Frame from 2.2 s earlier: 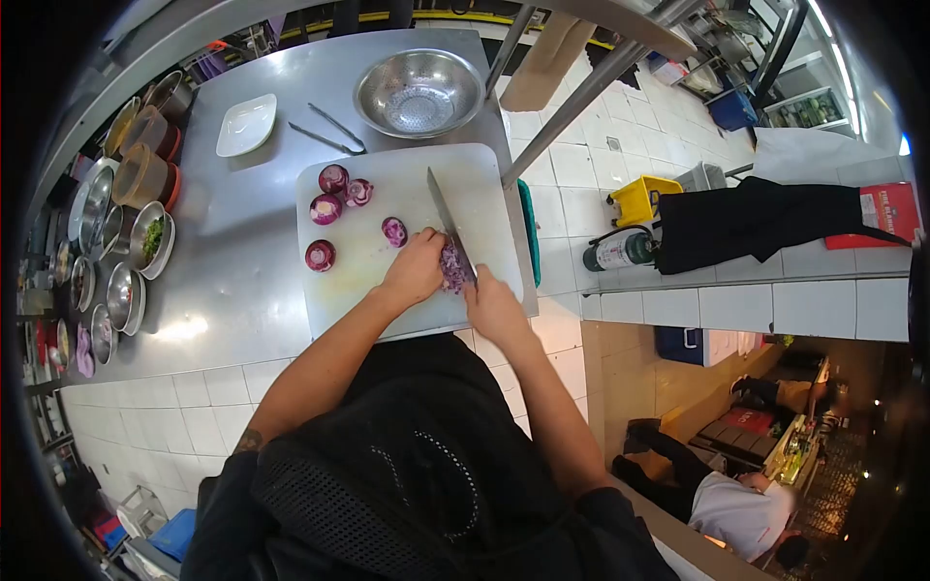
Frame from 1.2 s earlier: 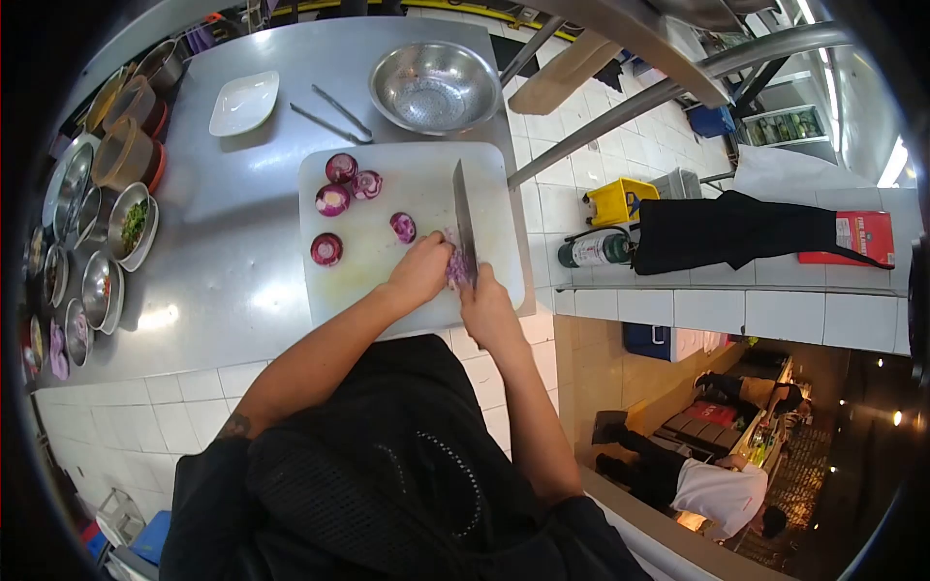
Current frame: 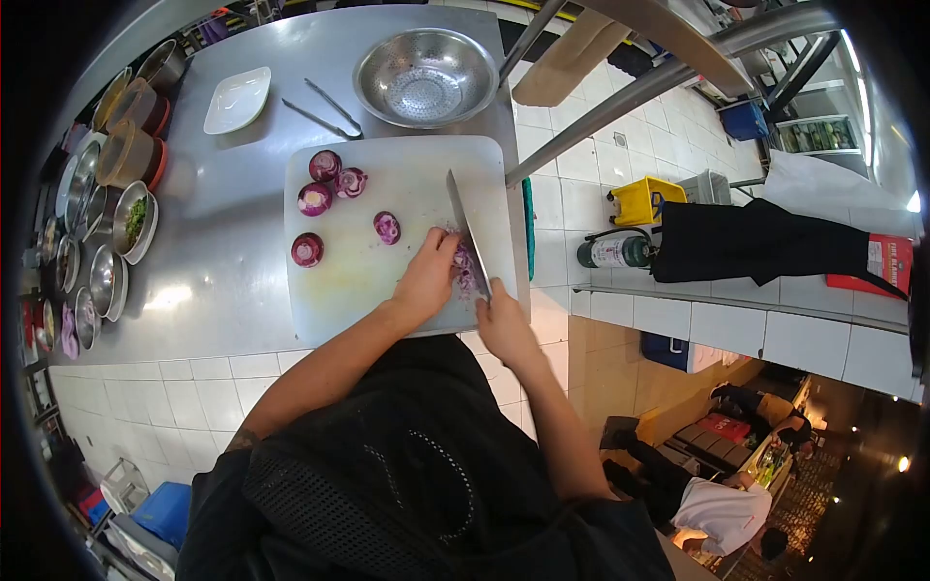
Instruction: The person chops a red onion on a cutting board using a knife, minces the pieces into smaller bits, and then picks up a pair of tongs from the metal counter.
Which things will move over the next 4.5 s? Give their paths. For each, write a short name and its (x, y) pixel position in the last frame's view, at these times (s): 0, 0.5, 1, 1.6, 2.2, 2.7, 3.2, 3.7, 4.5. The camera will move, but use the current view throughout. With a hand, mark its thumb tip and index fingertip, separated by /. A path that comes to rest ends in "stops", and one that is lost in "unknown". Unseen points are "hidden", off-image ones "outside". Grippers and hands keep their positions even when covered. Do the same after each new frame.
large kitchen knife: (469, 241) (462, 223) (449, 227) (450, 220) (453, 216) (492, 223) (502, 236) (492, 264) (484, 280)
pile of diced red onion: (465, 264) (451, 251) (446, 242) (444, 239) (440, 242) (460, 248) (465, 253) (457, 245) (463, 240)
left hand: (450, 269)/(458, 239) (434, 257)/(443, 252) (437, 272)/(441, 268) (437, 271)/(436, 266) (425, 260)/(435, 250) (435, 262)/(448, 248) (438, 281)/(466, 232) (443, 274)/(468, 227) (465, 325)/(489, 273)
right hand: (478, 297)/(489, 290) (468, 275)/(481, 267) (446, 274)/(457, 265) (445, 276)/(455, 268) (453, 268)/(464, 262) (493, 271)/(491, 288) (497, 284)/(492, 300) (486, 324)/(483, 332) (526, 306)/(524, 296)

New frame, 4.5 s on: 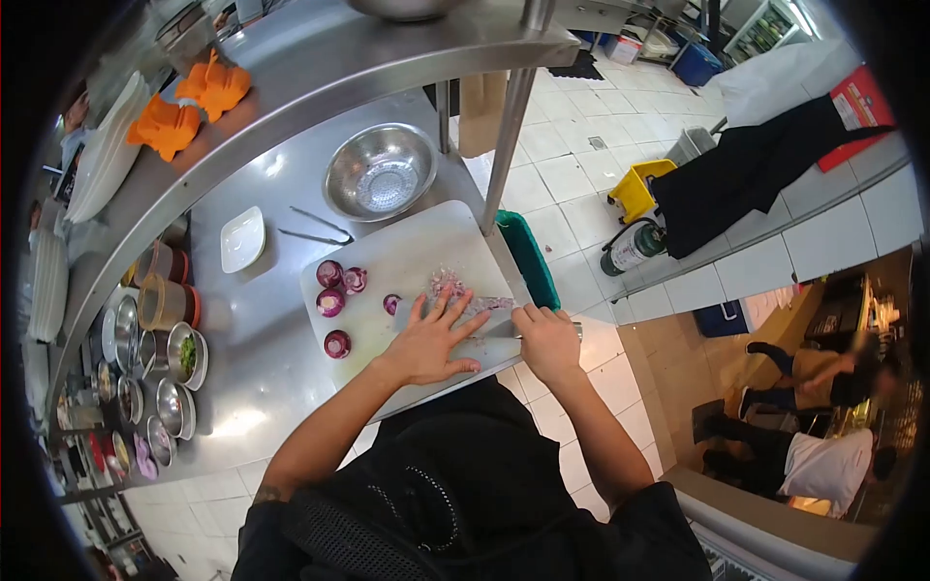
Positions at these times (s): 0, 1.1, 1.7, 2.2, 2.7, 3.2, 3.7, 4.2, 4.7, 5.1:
large kitchen knife: (480, 321) (489, 320) (551, 314) (518, 335) (460, 351) (458, 329) (449, 352) (439, 351) (442, 357) (442, 360)
red onion half: (392, 304) (392, 304) (392, 304) (394, 306) (396, 308) (386, 336) (403, 340) (409, 337) stops
left hand: (475, 364)/(482, 314) (488, 340)/(478, 282) (465, 315)/(454, 287) (427, 288)/(441, 267) (385, 317)/(397, 297) (387, 352)/(380, 329) (403, 353)/(396, 337) (397, 342)/(403, 331) stops
right hand: (526, 330)/(520, 322) (525, 320)/(518, 310) (609, 342)/(613, 335) (549, 373)/(556, 379) (502, 379)/(509, 377) (492, 362)/(500, 365) (491, 402)/(493, 389) (486, 398)/(487, 388) stops

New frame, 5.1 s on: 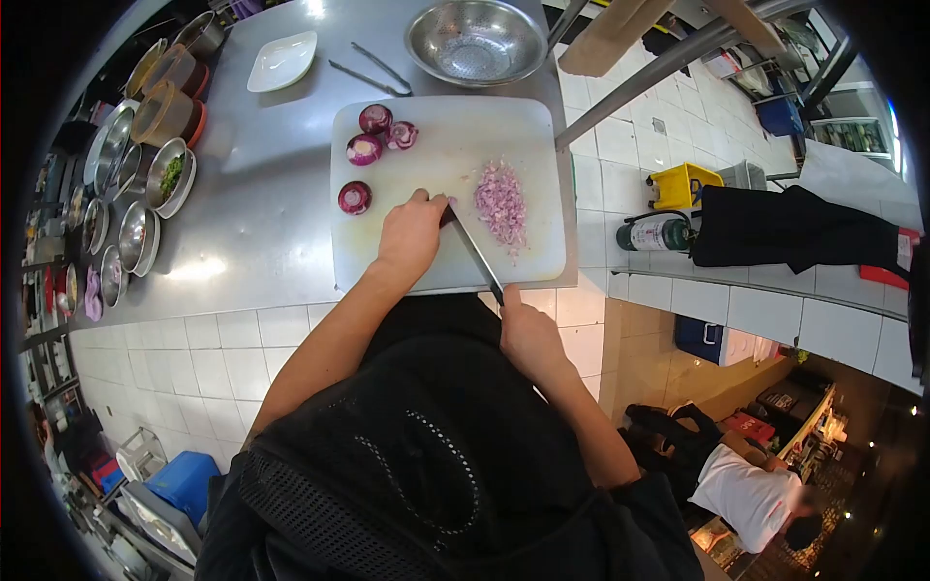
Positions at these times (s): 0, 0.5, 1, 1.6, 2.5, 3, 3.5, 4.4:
large kitchen knife: (477, 254) (474, 256) (471, 262) (468, 268) (456, 263) (453, 261) (451, 265) (462, 273)
red onion half: (445, 215) (443, 215) (442, 215) (438, 216) (432, 216) (426, 217) (423, 216) (433, 223)
left hand: (429, 222)/(437, 213) (423, 220)/(430, 212) (424, 225)/(432, 216) (418, 222)/(426, 216) (418, 231)/(423, 227) (416, 228)/(418, 227) (412, 225)/(411, 225) (419, 233)/(421, 232)
right hand: (507, 313)/(513, 303) (505, 324)/(507, 309) (505, 323)/(505, 305) (495, 327)/(498, 306) (492, 337)/(496, 320) (485, 331)/(494, 323) (492, 338)/(495, 325) (495, 340)/(499, 327)

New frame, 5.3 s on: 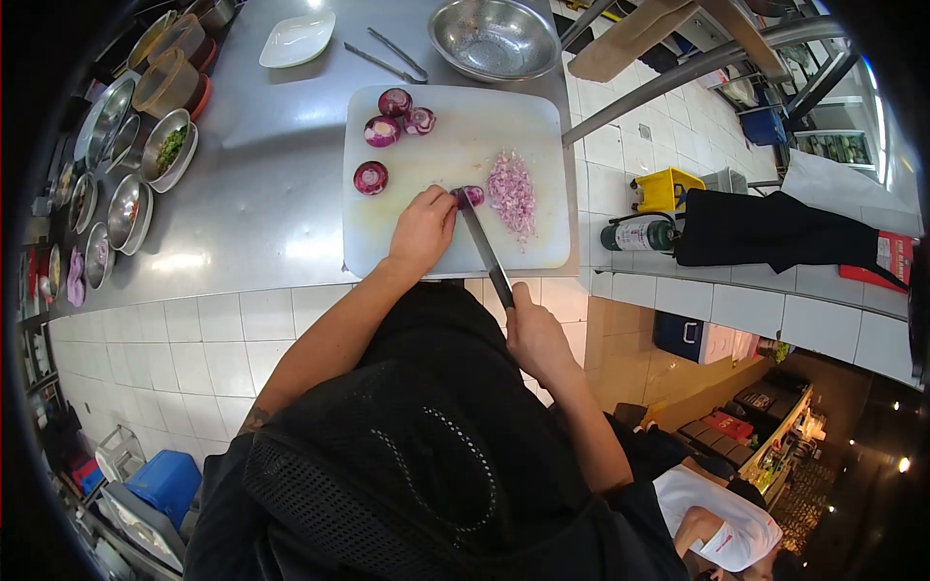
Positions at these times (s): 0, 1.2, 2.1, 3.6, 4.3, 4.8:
large kitchen knife: (487, 251) (479, 246) (462, 254) stops
red onion half: (468, 196) (447, 196) (440, 197) (434, 196) (437, 196) (425, 195)
left hand: (451, 212)/(453, 207) (442, 216)/(442, 192) (430, 212)/(431, 205) (429, 216)/(429, 208) (429, 216)/(430, 209) (414, 212)/(414, 207)
right hand: (512, 313)/(518, 303) (493, 315)/(502, 305) (487, 320)/(495, 315) (501, 322)/(504, 305) stops

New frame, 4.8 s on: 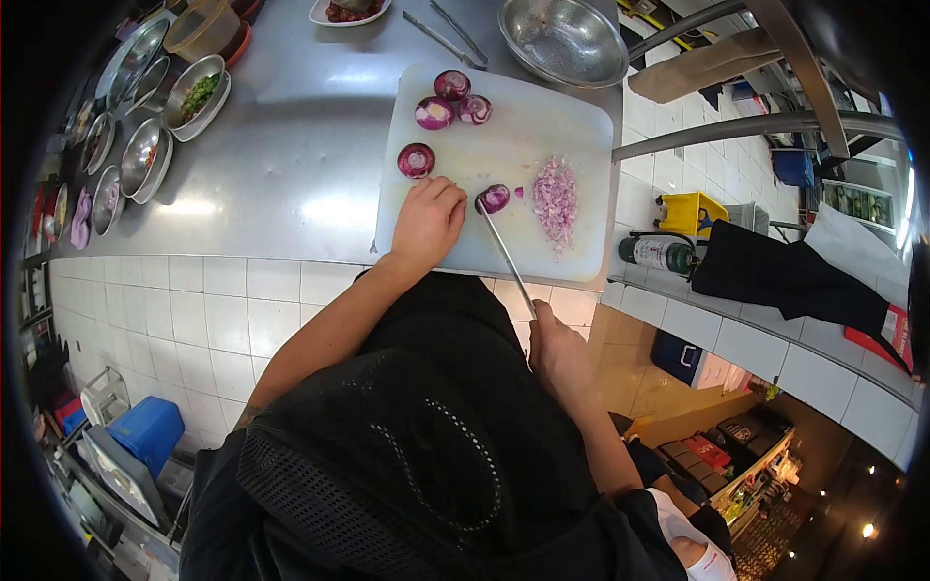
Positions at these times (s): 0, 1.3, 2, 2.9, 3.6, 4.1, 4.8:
large kitchen knife: (507, 259) (501, 254) (503, 260) (497, 254) (504, 258) (503, 250) (533, 262)
right hand: (534, 329)/(537, 310) (531, 323)/(532, 304) (532, 327)/(532, 305) (533, 323)/(534, 298) (537, 321)/(539, 302) (541, 314)/(543, 295) (557, 328)/(556, 310)

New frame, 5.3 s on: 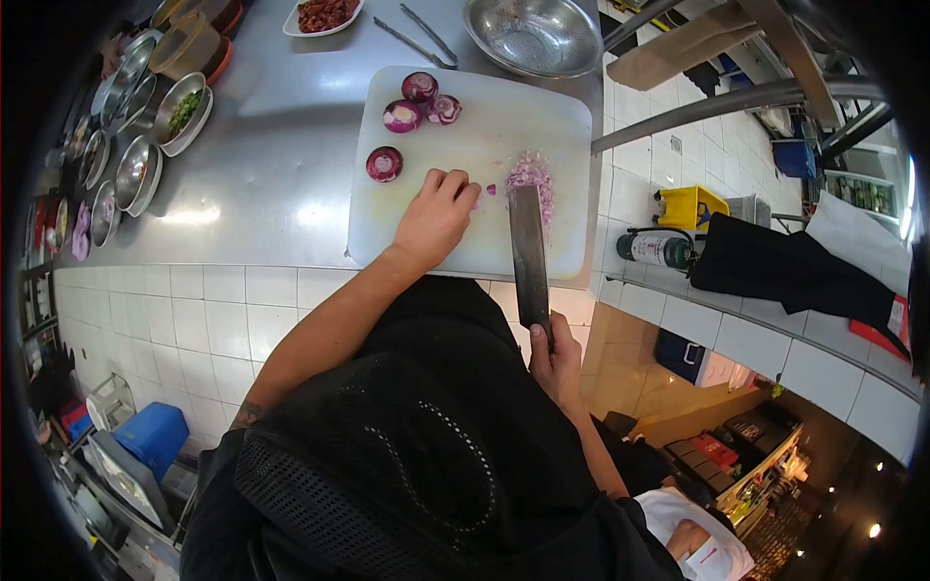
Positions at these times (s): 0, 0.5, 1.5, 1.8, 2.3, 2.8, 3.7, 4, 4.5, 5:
large kitchen knife: (530, 261) (489, 254) (480, 268) (490, 280) (494, 284) (483, 278) (493, 274) (489, 282) (498, 276) (525, 258)
red onion half: (469, 200) (453, 205) (459, 209) (470, 221) (470, 220) (464, 219) (466, 217) stops
left hand: (465, 211)/(474, 184) (431, 216)/(437, 193) (448, 214)/(453, 202) (455, 224)/(463, 210) (456, 233)/(464, 219) (444, 226)/(452, 211) (459, 231)/(462, 217) (464, 231)/(467, 217) (465, 231)/(468, 216) (465, 228)/(475, 200)
right hand: (536, 327)/(537, 314) (507, 323)/(512, 302) (500, 338)/(505, 317) (510, 351)/(514, 331) (501, 365)/(509, 340) (488, 349)/(495, 333) (494, 360)/(505, 335) (497, 354)/(504, 332) (509, 352)/(517, 329) (525, 323)/(533, 307)

